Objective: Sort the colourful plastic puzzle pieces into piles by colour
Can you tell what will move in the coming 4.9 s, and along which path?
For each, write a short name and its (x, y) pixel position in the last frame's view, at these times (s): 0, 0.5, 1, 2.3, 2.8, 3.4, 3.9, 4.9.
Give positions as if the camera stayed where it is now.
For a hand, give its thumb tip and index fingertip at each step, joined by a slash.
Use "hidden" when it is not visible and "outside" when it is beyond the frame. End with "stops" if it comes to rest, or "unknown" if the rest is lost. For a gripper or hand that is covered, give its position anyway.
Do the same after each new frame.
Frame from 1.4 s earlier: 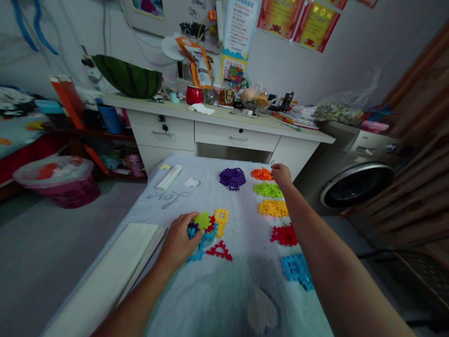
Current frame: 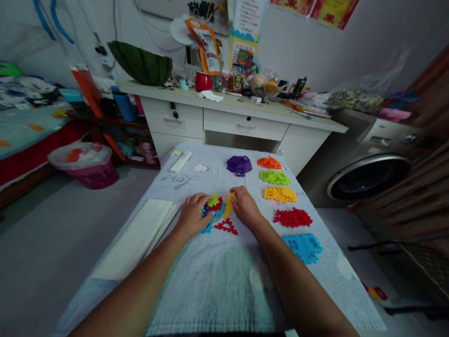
yellow square puzzle piece: (231, 198) (235, 195) (269, 184) hidden hidden hidden hidden hidden
yellow gear-shaped puzzle piece: (227, 211) (227, 211) (227, 211) (226, 211) (232, 206) (243, 200) (284, 187) hidden
left hand: (211, 212)/(214, 198) (219, 218)/(224, 208) (219, 220)/(222, 207) (215, 218)/(216, 201) (213, 214)/(215, 200) (210, 213)/(210, 197) (212, 215)/(215, 200) (212, 214)/(214, 199)
right hand: (234, 202)/(228, 194) (235, 199)/(232, 191) (272, 184)/(272, 179) (232, 215)/(219, 201) (236, 201)/(237, 208) (247, 208)/(244, 196) (287, 193)/(285, 186) (283, 197)/(277, 192)

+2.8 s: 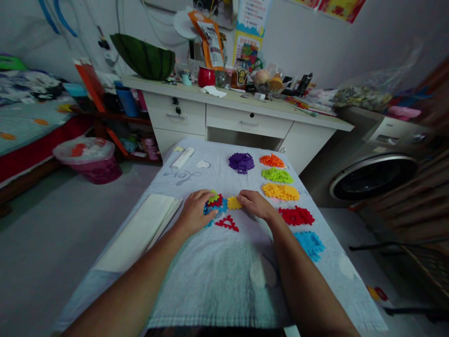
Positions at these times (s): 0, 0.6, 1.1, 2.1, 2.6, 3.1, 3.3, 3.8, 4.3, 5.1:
yellow gear-shaped puzzle piece: (234, 203) (245, 197) (286, 185) hidden hidden hidden hidden hidden hidden hidden
green gear-shaped puzzle piece: (213, 198) (213, 198) (213, 198) (213, 198) (213, 198) (219, 201) (220, 203) (271, 167) hidden hidden
red square puzzle piece: (217, 201) (217, 201) (217, 201) (217, 201) (217, 201) (217, 201) (217, 201) (217, 201) (217, 201) (231, 204)
left hand: (215, 210)/(216, 196) (212, 209)/(212, 193) (214, 212)/(217, 196) (214, 210)/(216, 196) (213, 210)/(216, 196) (213, 212)/(216, 196) (213, 212)/(216, 193) (214, 231)/(216, 201) (214, 226)/(215, 203) (215, 215)/(218, 197)
right hand: (238, 198)/(239, 205) (249, 205)/(246, 193) (289, 191)/(288, 184) (285, 195)/(279, 190) (287, 192)/(281, 186) (218, 212)/(214, 195) (219, 211)/(216, 198) (271, 171)/(273, 166) (285, 171)/(286, 171) (235, 211)/(231, 198)

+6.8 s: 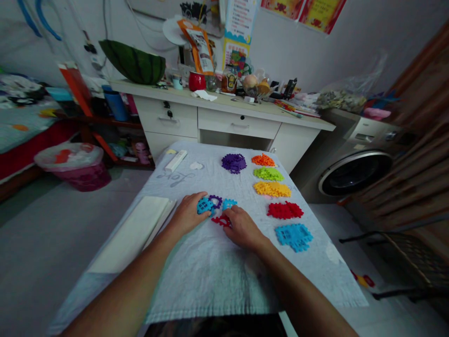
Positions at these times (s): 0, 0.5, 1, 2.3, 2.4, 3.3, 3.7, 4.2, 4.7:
red triangle puzzle piece: (222, 220) (278, 208) hidden hidden hidden hidden hidden hidden hidden
purple square puzzle piece: (215, 201) (215, 201) (215, 201) (229, 167) (228, 164) hidden hidden hidden hidden
blue square puzzle piece: (229, 205) (229, 205) (229, 205) (229, 205) (229, 205) (227, 206) (235, 213) (246, 218) (306, 234)
blue open-centred puzzle piece: (206, 205) (206, 205) (206, 205) (206, 205) (206, 205) (210, 207) (210, 208) (213, 209) (219, 213)
left hand: (209, 212)/(208, 195) (209, 219)/(208, 197) (208, 216)/(209, 197) (203, 215)/(209, 198) (203, 215)/(209, 198) (207, 216)/(210, 198) (208, 217)/(211, 200) (209, 216)/(212, 200) (214, 219)/(216, 201)
right hand: (226, 228)/(222, 220) (282, 209)/(283, 200) (288, 207)/(291, 201) (234, 177)/(232, 171) (233, 174)/(230, 170) (232, 218)/(227, 202) (239, 208)/(238, 211) (248, 225)/(240, 208) (310, 239)/(295, 221)

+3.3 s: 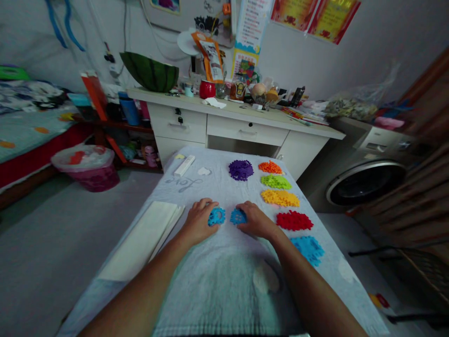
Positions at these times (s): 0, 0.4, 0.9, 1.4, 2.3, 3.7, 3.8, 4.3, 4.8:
blue square puzzle piece: (239, 216) (244, 222) (252, 226) (313, 246) hidden hidden hidden hidden hidden
blue open-centred puzzle piece: (219, 215) (219, 217) (222, 218) (228, 222) (229, 223) (296, 243) (297, 246) hidden hidden
blue perforated puzzle piece: (212, 219) (212, 219) (212, 219) (212, 219) (211, 219) (214, 218) (214, 218) (217, 220) (226, 224)
left hand: (215, 224)/(219, 205) (216, 225)/(219, 207) (217, 224)/(220, 208) (223, 228)/(224, 209) (216, 228)/(220, 206) (216, 227)/(218, 206) (216, 227)/(218, 206) (214, 211)/(215, 203) (209, 210)/(212, 205)
right hand: (240, 227)/(236, 210) (247, 217)/(247, 220) (257, 235)/(249, 217) (323, 254)/(306, 234) (230, 228)/(224, 218) (298, 247)/(286, 228) (300, 252)/(286, 231) (237, 238)/(231, 219) (230, 232)/(221, 215)

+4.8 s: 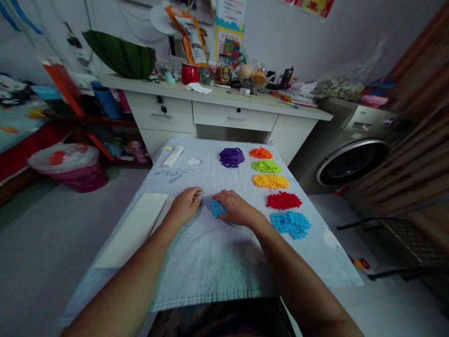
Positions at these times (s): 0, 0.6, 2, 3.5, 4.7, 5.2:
blue perforated puzzle piece: (217, 208) (278, 219) hidden hidden hidden hidden
bunch of blue puzzle pieces: (291, 224) (291, 224) (291, 224) (291, 224) (280, 218) (270, 216)
left hand: (200, 197)/(203, 192) (204, 201)/(204, 195) (204, 201)/(205, 195) (202, 203)/(206, 196) (257, 249)/(264, 221) (271, 235)/(270, 205)
right hand: (221, 215)/(212, 200) (284, 227)/(273, 208) (218, 215)/(219, 199) (236, 181)/(234, 183) (277, 221)/(286, 208) (265, 210)/(265, 202)

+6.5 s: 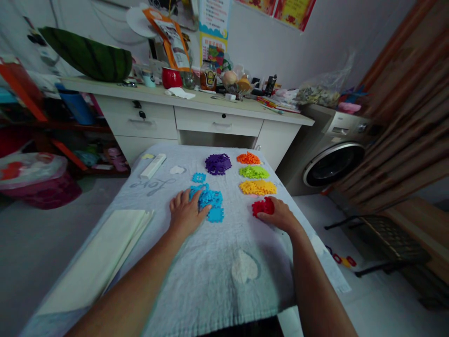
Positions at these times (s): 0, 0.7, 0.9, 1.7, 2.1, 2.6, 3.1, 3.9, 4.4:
bunch of blue puzzle pieces: (209, 199) (203, 198) (199, 196) (199, 196) (199, 196) (199, 196) (199, 196) (194, 194) (204, 198)
bunch of red puzzle pieces: (264, 207) (241, 205) (232, 192) (209, 196) (209, 196) (209, 196) (209, 196) (204, 198) (208, 195)
small clump of red puzzle pieces: hidden hidden (245, 215) (251, 215) (239, 211) (238, 212) (230, 198) hidden hidden
left hand: (208, 205)/(202, 191) (204, 202)/(196, 193) (199, 202)/(192, 190) (201, 203)/(194, 190) (201, 204)/(197, 198) (192, 200)/(193, 194) (195, 199)/(189, 204) (194, 199)/(190, 191) (200, 201)/(198, 197)
right hand: (258, 213)/(268, 198) (241, 213)/(243, 205) (231, 199)/(233, 195) (254, 231)/(250, 209) (235, 222)/(235, 210) (238, 224)/(237, 209) (224, 207)/(225, 197) (217, 190)/(217, 189) (233, 186)/(229, 186)

